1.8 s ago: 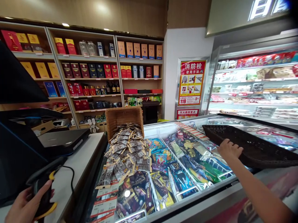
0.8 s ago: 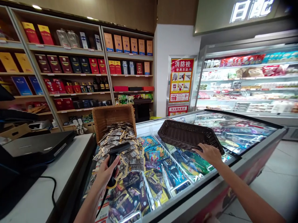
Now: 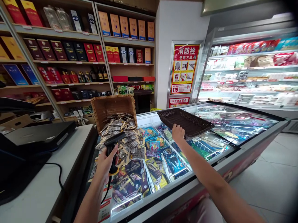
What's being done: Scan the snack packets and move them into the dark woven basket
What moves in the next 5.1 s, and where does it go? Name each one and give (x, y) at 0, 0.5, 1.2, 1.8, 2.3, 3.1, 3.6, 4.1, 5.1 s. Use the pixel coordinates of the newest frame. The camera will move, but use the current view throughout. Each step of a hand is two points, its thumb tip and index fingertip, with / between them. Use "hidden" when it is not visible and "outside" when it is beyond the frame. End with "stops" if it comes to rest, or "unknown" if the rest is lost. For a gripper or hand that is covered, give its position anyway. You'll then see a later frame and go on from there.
black handheld barcode scanner: (112, 147) (111, 146) (113, 146) (112, 145) (114, 145) (118, 147) (126, 149) stops
clear snack packet with tan ends: hidden hidden hidden hidden (136, 151) (149, 135) hidden hidden (151, 134)
left hand: (120, 144)/(116, 151) (119, 145)/(115, 152) (121, 146)/(117, 154) (122, 147)/(117, 155) (122, 145)/(118, 152) (127, 147)/(122, 151) (134, 153)/(127, 159) (136, 154)/(129, 160) (136, 154)/(129, 161)
right hand: (173, 128)/(174, 125) (136, 151)/(140, 146) (132, 159)/(139, 152) (131, 160)/(136, 156) (133, 160)/(137, 158) (151, 133)/(153, 132) unknown

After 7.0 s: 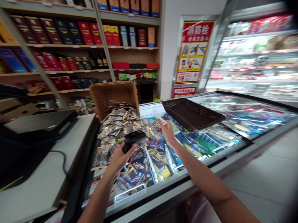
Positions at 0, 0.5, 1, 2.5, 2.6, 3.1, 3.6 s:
clear snack packet with tan ends: (156, 126) (155, 129) (157, 131) (155, 125) (156, 125) (162, 120) (195, 116)
right hand: (159, 121)/(161, 122) (158, 126)/(163, 126) (157, 127)/(163, 127) (157, 121)/(160, 122) (158, 121)/(160, 123) (165, 115)/(167, 118) (198, 116)/(204, 113)

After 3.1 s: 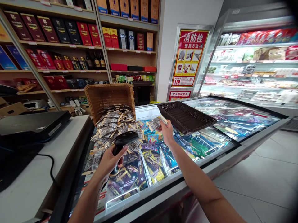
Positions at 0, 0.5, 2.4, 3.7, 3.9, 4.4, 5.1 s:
clear snack packet with tan ends: (156, 123) (189, 119) (192, 126) stops
clear snack packet with tan ends: hidden hidden (146, 126) (152, 126) stops
left hand: (131, 148)/(123, 153) (131, 147)/(123, 154) (128, 143)/(122, 146) (131, 144)/(125, 150) stops
right hand: (160, 118)/(162, 121) (192, 120)/(197, 117) (146, 125)/(150, 127) (155, 121)/(156, 123) stops

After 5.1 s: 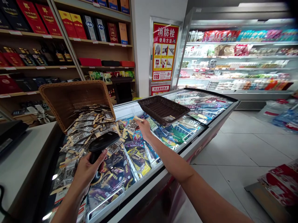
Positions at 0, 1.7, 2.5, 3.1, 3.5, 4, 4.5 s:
black handheld barcode scanner: (100, 146) (83, 147) (79, 147) (73, 146) (88, 146) (101, 148) (102, 147)
clear snack packet with tan ends: (132, 125) (156, 117) hidden hidden hidden hidden hidden
clear snack packet with tan ends: hidden hidden (111, 134) (131, 125) stops
left hand: (110, 151)/(104, 157) (96, 147)/(93, 153) (93, 146)/(89, 152) (89, 146)/(84, 151) (100, 150)/(96, 155) (111, 153)/(104, 161) (111, 154)/(104, 162)
right hand: (135, 120)/(136, 121) (144, 115)/(146, 114) (113, 137)/(116, 131) (134, 121)/(137, 123) stops

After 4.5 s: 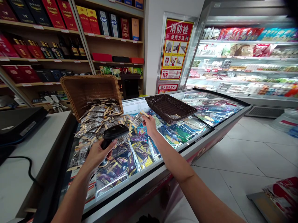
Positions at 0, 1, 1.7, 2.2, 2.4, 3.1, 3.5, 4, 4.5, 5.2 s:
black handheld barcode scanner: (112, 135) (102, 132) (91, 133) (89, 133) (91, 132) (94, 133) (97, 133) (101, 134) (106, 135) (106, 135)
clear snack packet with tan ends: (139, 119) (139, 117) (170, 114) stops
clear snack packet with tan ends: hidden hidden hidden (119, 131) (120, 131) (132, 125) (134, 123) (137, 121) stops
left hand: (120, 142)/(113, 148) (112, 137)/(106, 144) (104, 134)/(98, 139) (98, 133)/(95, 137) (99, 133)/(97, 138) (105, 134)/(99, 139) (108, 137)/(102, 141) (111, 139)/(106, 144) (116, 141)/(109, 148) (115, 141)/(109, 147)
right hand: (141, 114)/(144, 117) (141, 112)/(144, 115) (144, 113)/(147, 114) (121, 139)/(127, 129) (120, 138)/(126, 131) (134, 120)/(138, 121) (136, 118)/(140, 119) (140, 116)/(142, 118) stops

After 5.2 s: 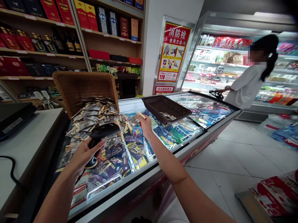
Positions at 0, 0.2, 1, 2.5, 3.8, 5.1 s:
black handheld barcode scanner: (100, 134) (95, 136) (81, 134) (95, 134) (99, 136) (90, 133)
clear snack packet with tan ends: (134, 120) (136, 118) (168, 115) stops
left hand: (110, 141)/(103, 147) (108, 140)/(102, 146) (92, 133)/(89, 139) (106, 139)/(98, 147) (109, 141)/(100, 149) (98, 136)/(94, 145)
right hand: (137, 115)/(140, 117) (140, 113)/(143, 115) (123, 126)/(126, 125) (134, 115)/(135, 118) (134, 116)/(134, 118) (136, 114)/(136, 117)

